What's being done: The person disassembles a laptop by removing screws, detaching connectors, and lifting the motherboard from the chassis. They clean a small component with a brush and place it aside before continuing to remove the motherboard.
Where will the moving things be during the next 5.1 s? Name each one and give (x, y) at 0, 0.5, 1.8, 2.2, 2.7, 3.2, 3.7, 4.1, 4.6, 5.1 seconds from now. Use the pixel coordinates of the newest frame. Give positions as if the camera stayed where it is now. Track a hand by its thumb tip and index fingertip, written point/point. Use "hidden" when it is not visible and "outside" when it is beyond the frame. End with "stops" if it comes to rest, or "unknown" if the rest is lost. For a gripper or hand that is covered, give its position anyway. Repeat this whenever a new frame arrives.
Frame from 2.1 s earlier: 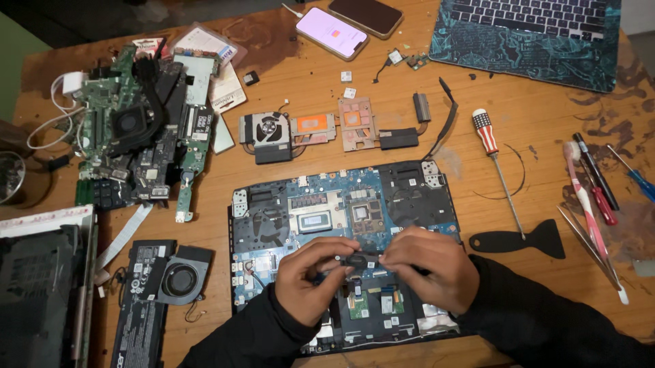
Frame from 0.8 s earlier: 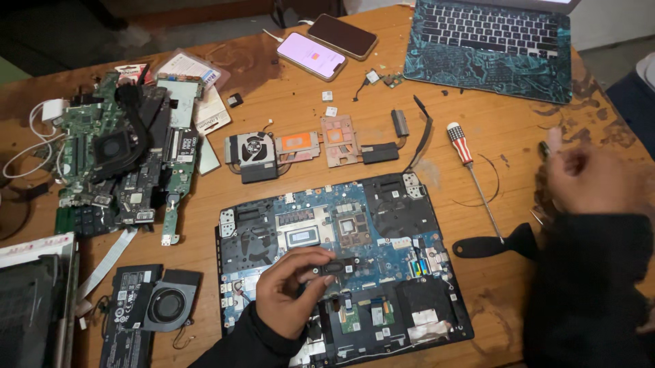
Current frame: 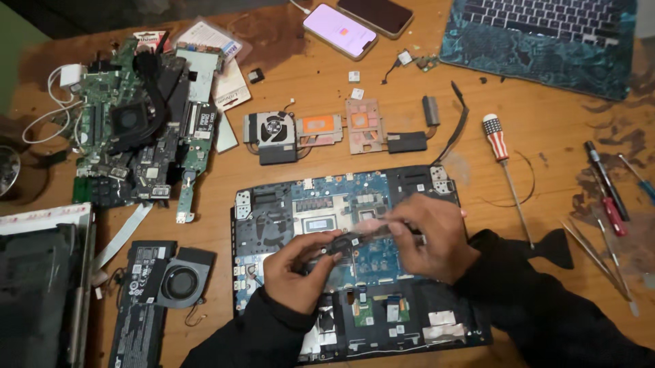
small black laptop speaker: (343, 244) (337, 246) (344, 253) (345, 253) (348, 255) stops
pink and white toothbrush: (401, 222) (395, 232) (401, 231) (407, 240) (401, 248) stops
left hand: (333, 257)/(331, 240) (331, 260)/(306, 213) (335, 263)/(317, 217) (334, 264)/(322, 221) (337, 266)/(330, 230) (345, 268)/(343, 233) (346, 270)/(349, 256) (340, 267)/(329, 232) (341, 267)/(330, 231) (346, 266)/(339, 241)
right hand: (392, 220)/(393, 214) (379, 241)/(375, 234) (382, 239)/(381, 234) (378, 257)/(383, 228) (376, 264)/(372, 244) stops

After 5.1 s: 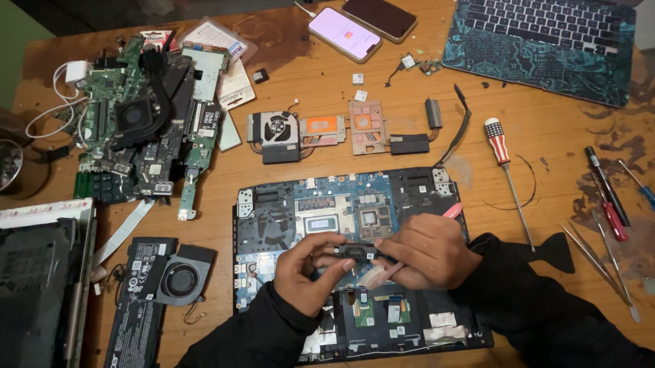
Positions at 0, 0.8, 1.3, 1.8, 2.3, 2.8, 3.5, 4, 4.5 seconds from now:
pink and white toothbrush: (409, 248) (411, 236) (414, 234) (414, 230) (411, 232) (416, 227) (420, 223) (418, 224) (414, 233)
right hand: (378, 261)/(381, 243) (380, 260)/(389, 239) (378, 261)/(388, 245) (382, 252)/(393, 238) (379, 253)/(385, 240) (380, 244)/(385, 233) (388, 233)/(391, 226) (387, 235)/(394, 226) (381, 253)/(386, 235)

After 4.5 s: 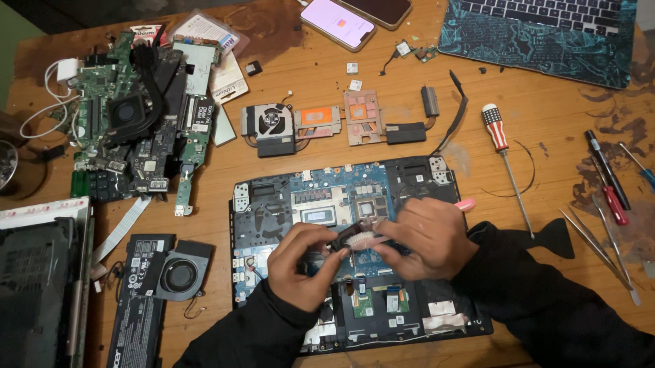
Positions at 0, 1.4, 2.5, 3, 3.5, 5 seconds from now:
pink and white toothbrush: (408, 225) (409, 223) (406, 225) (412, 239) (405, 246) (407, 247)
right hand: (375, 245)/(380, 227) (374, 242)/(382, 229) (372, 249)/(380, 234) (375, 265)/(389, 246) (370, 267)/(354, 247) (379, 259)/(361, 244)

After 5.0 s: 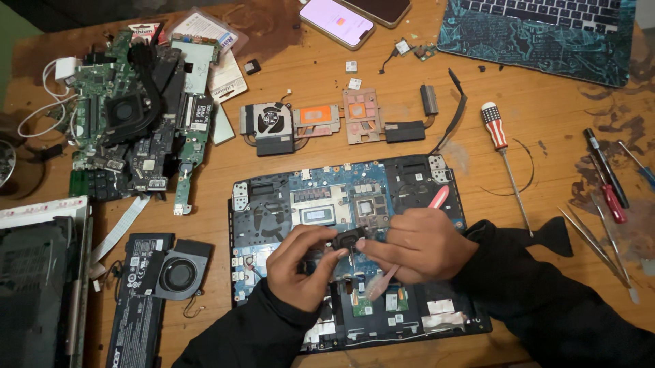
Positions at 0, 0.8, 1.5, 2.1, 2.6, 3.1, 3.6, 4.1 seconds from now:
small black laptop speaker: (348, 239) (349, 238) (349, 240) (350, 240) (347, 239) (346, 239) (346, 239) (322, 230)
pink and white toothbrush: (407, 245) (402, 249) (409, 249) (405, 246) (407, 246) (406, 254) (407, 252) (410, 226)
left hand: (341, 252)/(331, 232) (341, 256)/(335, 237) (344, 256)/(334, 237) (343, 258)/(334, 240) (342, 258)/(331, 241) (343, 258)/(332, 243) (343, 257)/(331, 241) (309, 247)/(300, 223)
right hand: (379, 258)/(362, 242) (370, 266)/(349, 241) (376, 257)/(359, 237) (377, 264)/(347, 242) (372, 263)/(351, 236) (377, 284)/(351, 239) (374, 275)/(355, 235) (383, 226)/(379, 187)

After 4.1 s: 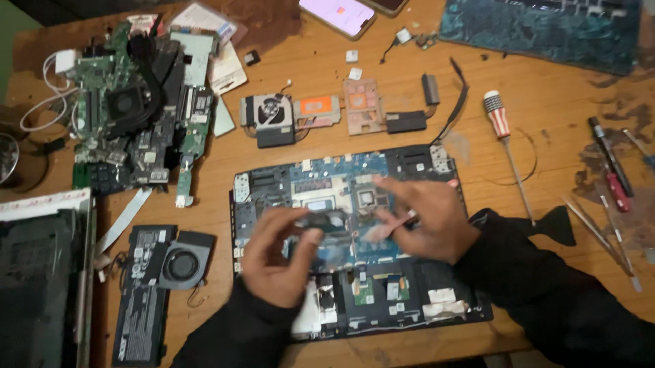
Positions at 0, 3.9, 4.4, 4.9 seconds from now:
small black laptop speaker: (321, 220) hidden (238, 320) (238, 320)
pink and white toothbrush: (409, 215) (534, 148) (543, 148) (553, 158)
left hand: (309, 236)/(299, 213) (239, 327)/(228, 324) (238, 305)/(231, 282) (236, 298)/(229, 295)
right hand: (382, 215)/(378, 176) (521, 159)/(532, 151) (527, 159)/(538, 151) (537, 159)/(547, 152)

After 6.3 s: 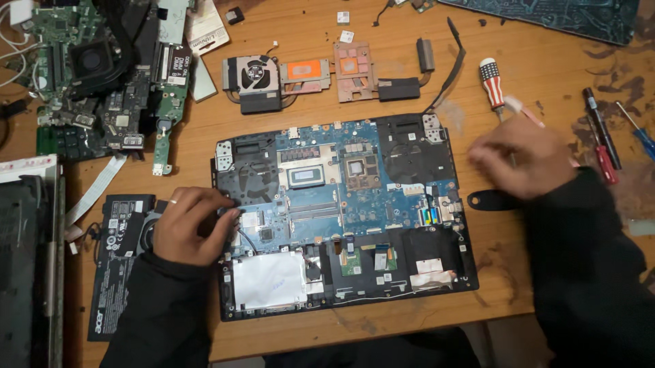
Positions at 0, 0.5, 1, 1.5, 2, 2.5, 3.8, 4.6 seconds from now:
left hand: (233, 213)/(227, 203) (281, 230)/(278, 213) (422, 254)/(428, 221) (414, 226)/(431, 221) (424, 218)/(439, 219) (394, 209)/(412, 204) (385, 207)/(385, 195) (388, 210)/(392, 196)
right hand: (477, 154)/(481, 151) (441, 230)/(436, 211) (447, 230)/(438, 212) (449, 228)/(446, 214) (448, 228)/(453, 215) (443, 232)/(439, 213) (442, 226)/(435, 202) (442, 209)/(437, 195)

